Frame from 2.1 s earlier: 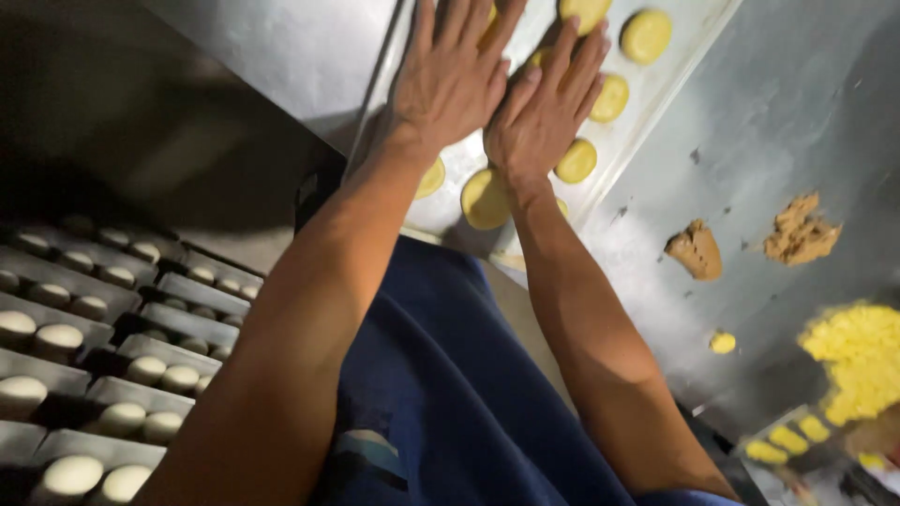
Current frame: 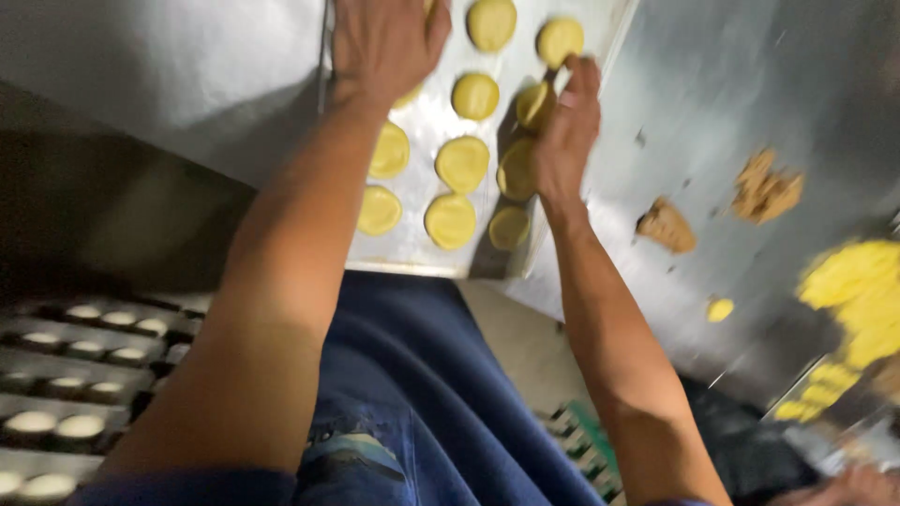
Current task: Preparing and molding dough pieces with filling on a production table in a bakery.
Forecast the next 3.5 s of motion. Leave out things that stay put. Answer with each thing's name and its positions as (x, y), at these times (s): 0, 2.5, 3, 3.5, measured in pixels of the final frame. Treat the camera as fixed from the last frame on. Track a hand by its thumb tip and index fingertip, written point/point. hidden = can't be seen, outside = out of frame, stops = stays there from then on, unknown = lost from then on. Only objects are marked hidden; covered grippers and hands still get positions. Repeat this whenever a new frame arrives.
right hand: (569, 89)/(587, 46) (452, 58)/(479, 1) unknown

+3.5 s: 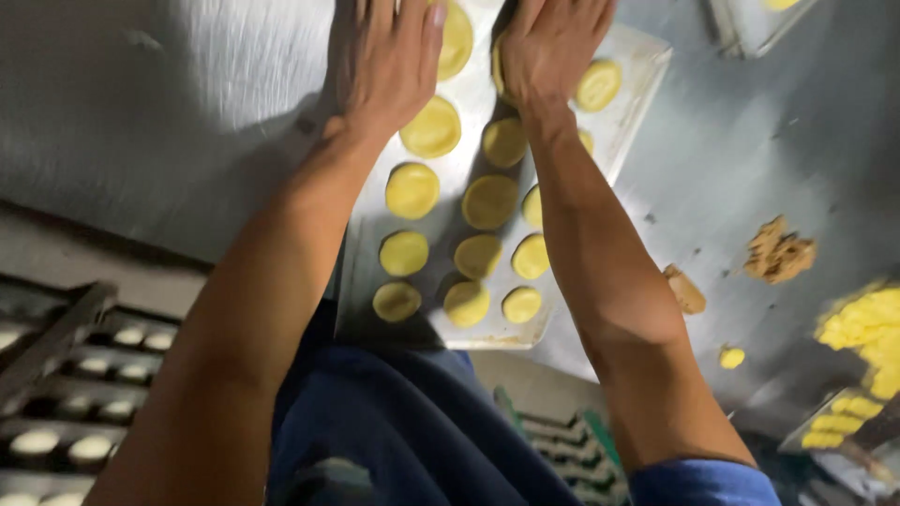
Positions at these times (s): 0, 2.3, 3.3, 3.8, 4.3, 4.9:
large metal baking tray of yellow dough discs: (492, 171) (492, 171) (548, 144) (526, 154) stops
left hand: (442, 16)/outside (501, 15)/(482, 28) (590, 57)/outside unknown
right hand: outside (559, 53)/(598, 5) (522, 394)/(525, 378) (523, 408)/(517, 398) (529, 373)/(528, 365) (661, 383)/(673, 376)

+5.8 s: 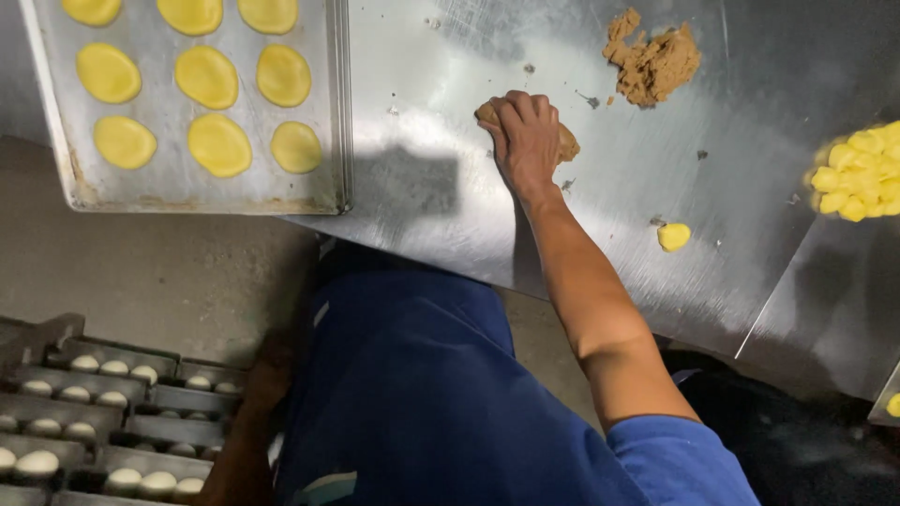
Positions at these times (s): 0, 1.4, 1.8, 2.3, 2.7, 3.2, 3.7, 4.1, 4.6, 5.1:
log of brown filling: (527, 131) (548, 145) (542, 157) (530, 183) (522, 189) (514, 205) (515, 212) (524, 174) (528, 164) (523, 231)
left hand: (282, 355)/(284, 342) (538, 196)/(557, 140) (537, 179)/(555, 148) (528, 220)/(540, 173) (534, 192)/(538, 158) (528, 225)/(533, 182) (536, 232)/(539, 192) (549, 174)/(560, 133) (554, 141)/(558, 96) (497, 241)/(511, 198)
right hand: (482, 126)/(492, 105) (565, 197)/(577, 155) (553, 177)/(559, 148) (555, 220)/(567, 184) (534, 195)/(545, 164) (525, 230)/(541, 193) (529, 234)/(545, 200) (551, 173)/(566, 141) (570, 151)/(588, 124) (553, 256)/(575, 221)

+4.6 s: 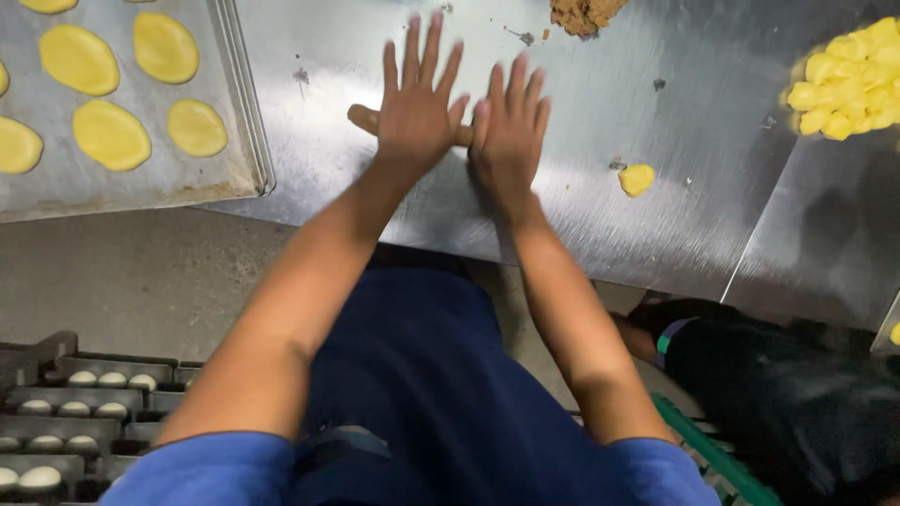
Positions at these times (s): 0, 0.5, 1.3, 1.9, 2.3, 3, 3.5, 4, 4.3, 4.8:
log of brown filling: (443, 134) (441, 215) (437, 147) (430, 180) (428, 173) (436, 159) (432, 162) (442, 150) (440, 183) (408, 137)
left hand: (464, 103)/(458, 46) (408, 232)/(414, 182) (417, 156)/(424, 123) (438, 193)/(432, 139) (433, 188)/(432, 132) (435, 159)/(430, 110) (438, 161)/(440, 112) (436, 129)/(425, 71) (422, 211)/(417, 159) (396, 80)/(390, 21)
right hand: (485, 114)/(503, 76) (479, 240)/(498, 198) (467, 173)/(466, 140) (468, 189)/(482, 153) (478, 190)/(491, 151) (430, 175)/(438, 130) (440, 168)/(454, 126) (508, 157)/(523, 119) (502, 228)/(517, 190) (586, 144)/(605, 104)

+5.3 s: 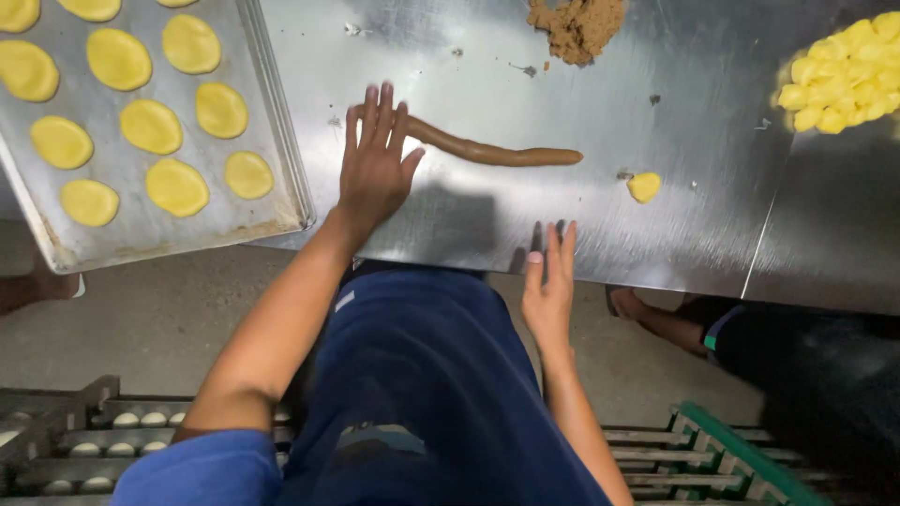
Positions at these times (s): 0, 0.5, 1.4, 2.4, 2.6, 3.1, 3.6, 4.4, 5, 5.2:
left hand: (421, 149)/(398, 94) (344, 243)/(343, 207) (337, 218)/(339, 189) (337, 223)/(344, 198) (338, 224)/(344, 198) (339, 224)/(345, 199) (339, 225)/(345, 200) (341, 225)/(347, 200) (336, 220)/(342, 197) (335, 220)/(341, 198)
right hand: (537, 254)/(550, 226) (580, 277)/(604, 259) (546, 272)/(579, 263) (554, 271)/(577, 260) (556, 272)/(573, 259) (562, 270)/(591, 254) (559, 272)/(595, 260) (560, 271)/(590, 256) (557, 274)/(593, 255) (567, 270)/(596, 252)

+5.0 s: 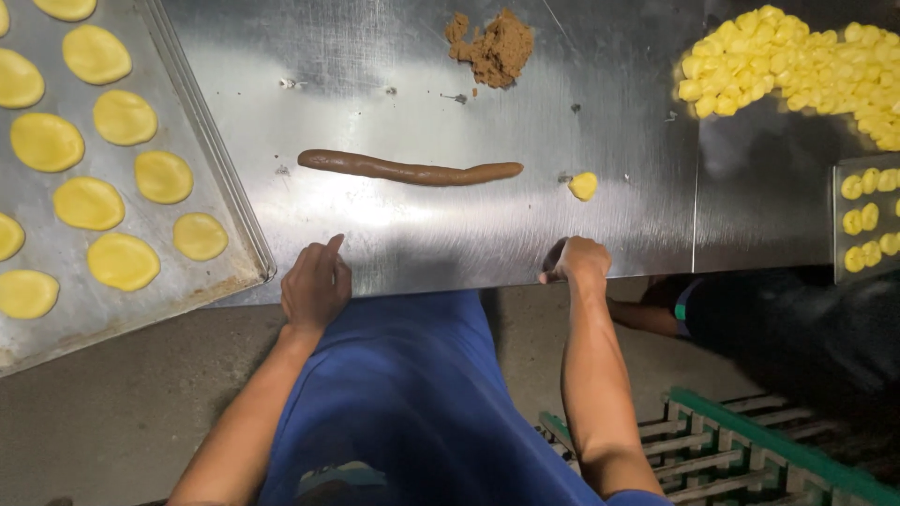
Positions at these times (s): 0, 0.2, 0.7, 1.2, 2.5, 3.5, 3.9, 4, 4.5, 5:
log of brown filling: (409, 173) (409, 173) (409, 173) (409, 173) (409, 173) (409, 173) (409, 173) (409, 173) (409, 173) (425, 189)
small yellow dough piece: (582, 186) (582, 186) (582, 186) (582, 186) (582, 186) (567, 186) (485, 260) (489, 270) (435, 255) (436, 268)
left hand: (336, 260)/(341, 237) (335, 260)/(340, 238) (335, 260)/(339, 239) (336, 260)/(341, 239) (340, 260)/(344, 239) (352, 255)/(356, 238) (479, 253)/(472, 248) (482, 260)/(475, 257) (420, 244)/(426, 234) (412, 262)/(416, 245)
right hand: (544, 285)/(573, 262) (552, 280)/(574, 259) (550, 278)/(573, 259) (548, 281)/(576, 259) (561, 275)/(580, 258) (556, 189)/(570, 181) (484, 269)/(494, 246) (489, 270)/(491, 251) (519, 201)/(536, 168) (516, 187)/(517, 176)

